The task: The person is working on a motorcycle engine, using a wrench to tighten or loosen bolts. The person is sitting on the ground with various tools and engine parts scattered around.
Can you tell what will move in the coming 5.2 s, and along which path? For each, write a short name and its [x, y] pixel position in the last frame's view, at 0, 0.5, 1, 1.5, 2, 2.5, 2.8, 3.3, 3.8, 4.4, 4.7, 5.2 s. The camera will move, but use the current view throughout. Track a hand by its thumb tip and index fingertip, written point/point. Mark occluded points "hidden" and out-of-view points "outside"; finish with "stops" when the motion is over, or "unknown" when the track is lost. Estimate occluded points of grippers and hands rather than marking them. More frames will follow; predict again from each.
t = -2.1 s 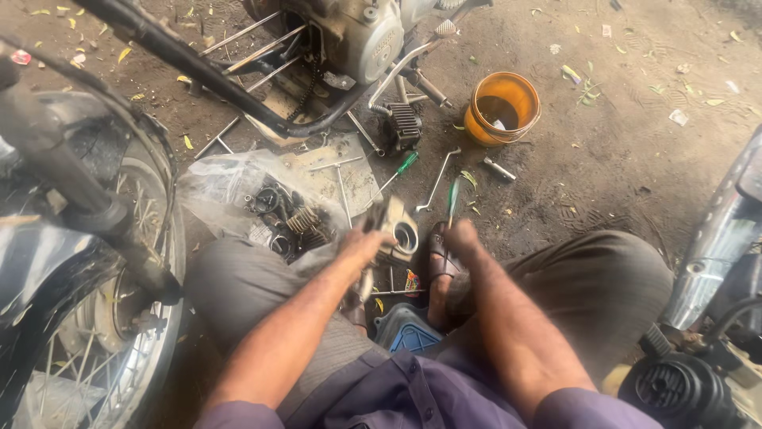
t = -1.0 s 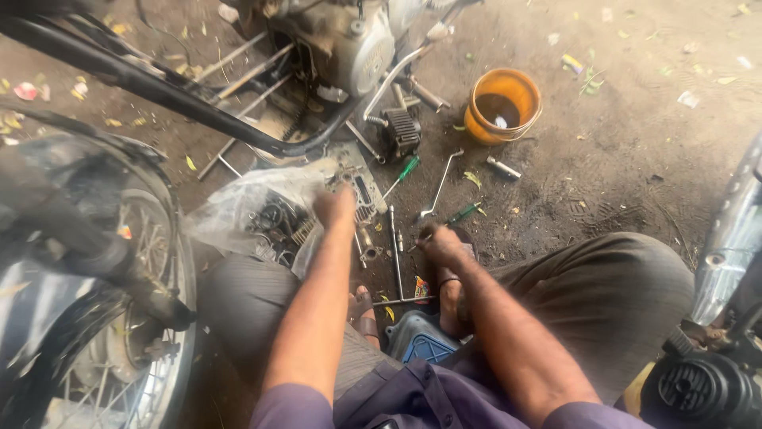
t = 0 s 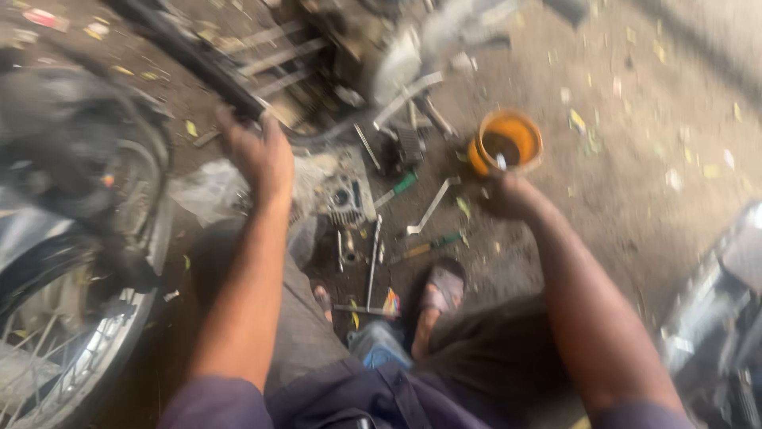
T-handle socket wrench: [373, 268] [373, 268] [373, 268] [373, 268] [373, 268] [373, 268] [373, 268] [380, 257] [393, 245] [407, 148] [402, 151] [364, 103]
left hand: [266, 117]/[236, 107] [333, 52]/[326, 47] [336, 56]/[333, 52] [348, 46]/[348, 54] [339, 48]/[334, 51] [322, 27]/[322, 31] [315, 29]/[315, 35] [312, 33]/[317, 38] [317, 49]/[319, 49] [389, 153]/[389, 159] [302, 159]/[298, 148] [319, 142]/[307, 137]
right hand: [477, 199]/[469, 181] [457, 219]/[465, 210] [451, 221]/[459, 213] [452, 222]/[459, 213] [453, 227]/[460, 220] [456, 242]/[465, 239] [415, 252]/[417, 240] [370, 294]/[376, 295] [416, 243]/[411, 249] [517, 212]/[511, 187] [485, 175]/[479, 164] [452, 115]/[429, 94]

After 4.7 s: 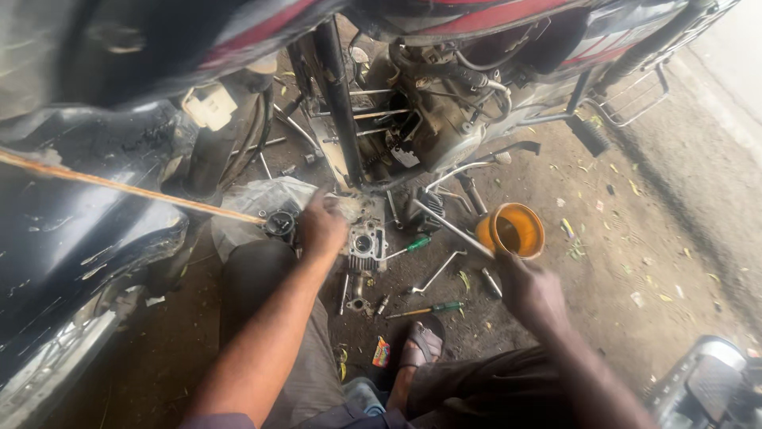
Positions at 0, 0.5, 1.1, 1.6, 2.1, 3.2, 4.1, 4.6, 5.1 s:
T-handle socket wrench: [455, 230] [435, 176] [425, 178] [423, 170] [423, 169] [427, 166] stops
left hand: [334, 200]/[331, 188] [358, 191]/[346, 182] [360, 189]/[352, 185] stops
right hand: [501, 267]/[497, 255] [483, 206]/[469, 183] [477, 194]/[463, 185] [469, 195]/[463, 180] [473, 200]/[463, 185] [478, 190]/[467, 175] [477, 197]/[463, 176] [471, 198]/[464, 183] [475, 193]/[464, 181]

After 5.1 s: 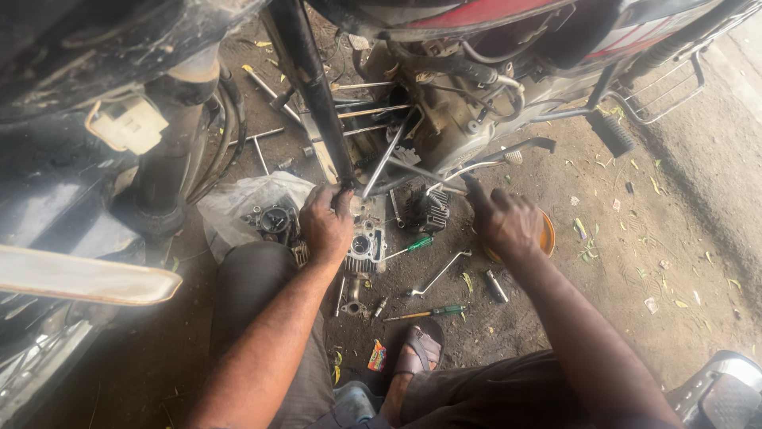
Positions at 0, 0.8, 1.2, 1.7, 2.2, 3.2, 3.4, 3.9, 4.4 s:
T-handle socket wrench: [426, 174] [515, 147] [555, 150] [530, 158] [495, 173] [444, 194] [431, 170] [416, 169] [420, 172]
left hand: [350, 189]/[345, 192] [404, 144]/[392, 121] [405, 125]/[402, 112] [406, 124]/[400, 111] [412, 116]/[404, 104] [383, 242]/[377, 241] [349, 217]/[345, 212] [352, 211]/[349, 209] [353, 209]/[350, 209]
right hand: [478, 200]/[466, 187] [549, 230]/[539, 219] [568, 243]/[556, 234] [558, 244]/[547, 234] [546, 248]/[540, 237] [485, 245]/[483, 230] [477, 224]/[469, 203] [474, 210]/[455, 187] [476, 211]/[459, 190]

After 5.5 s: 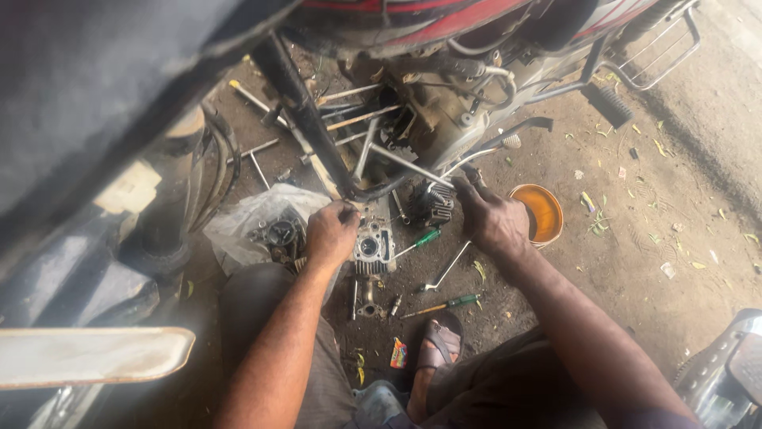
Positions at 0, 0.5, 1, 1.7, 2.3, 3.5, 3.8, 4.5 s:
right hand: [468, 200]/[455, 180] [465, 200]/[455, 179] [465, 196]/[454, 188] [476, 198]/[464, 181] [475, 193]/[466, 182] [463, 182]/[456, 169] [472, 179]/[460, 168] [467, 177]/[458, 167]

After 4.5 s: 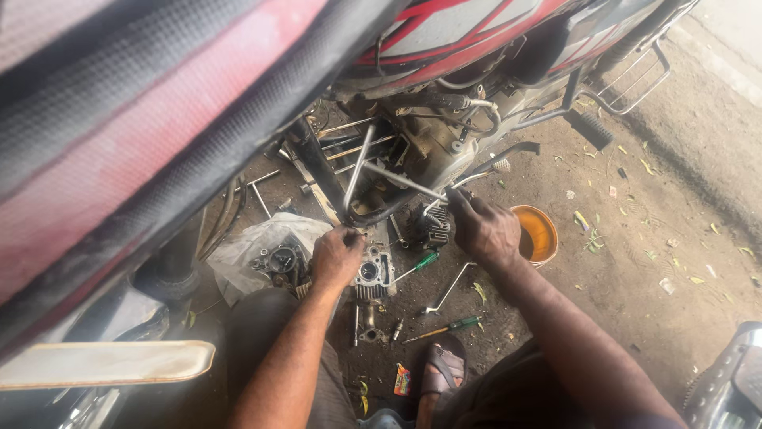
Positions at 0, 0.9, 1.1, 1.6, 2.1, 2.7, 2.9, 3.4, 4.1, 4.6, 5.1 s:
T-handle socket wrench: [405, 181] [417, 171] [405, 188] [406, 185] [401, 184] [407, 169] [396, 180] [404, 176] [414, 162] [402, 154] [399, 154]
right hand: [458, 196]/[450, 187] [461, 202]/[455, 192] [455, 198]/[446, 192] [457, 201]/[448, 192] [451, 203]/[446, 192] [460, 192]/[449, 180] [446, 190]/[439, 183] [450, 191]/[450, 188] [461, 186]/[461, 196] [455, 168]/[448, 170] [460, 168]/[450, 172]

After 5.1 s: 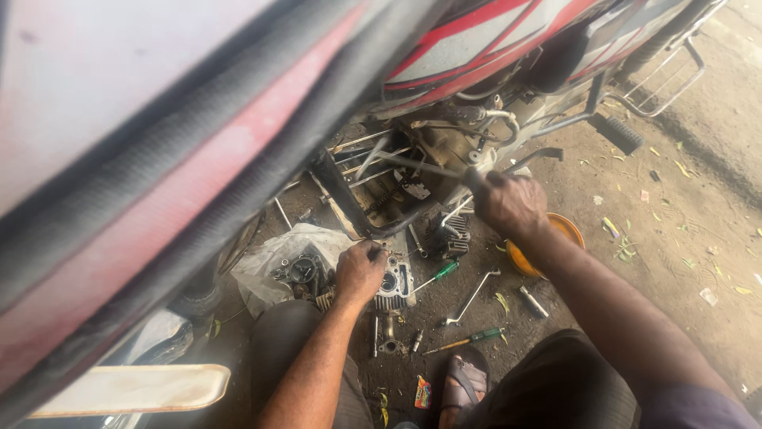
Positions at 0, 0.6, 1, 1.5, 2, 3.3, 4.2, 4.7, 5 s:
T-handle socket wrench: [419, 164] [425, 162] [426, 165] [427, 165] [434, 157] [440, 179] [408, 195] stops
right hand: [481, 178]/[470, 182] [490, 186]/[486, 188] [484, 169]/[478, 175] [483, 170]/[485, 177] [491, 177]/[497, 176] [491, 197]/[493, 206] [461, 211]/[455, 213] stops

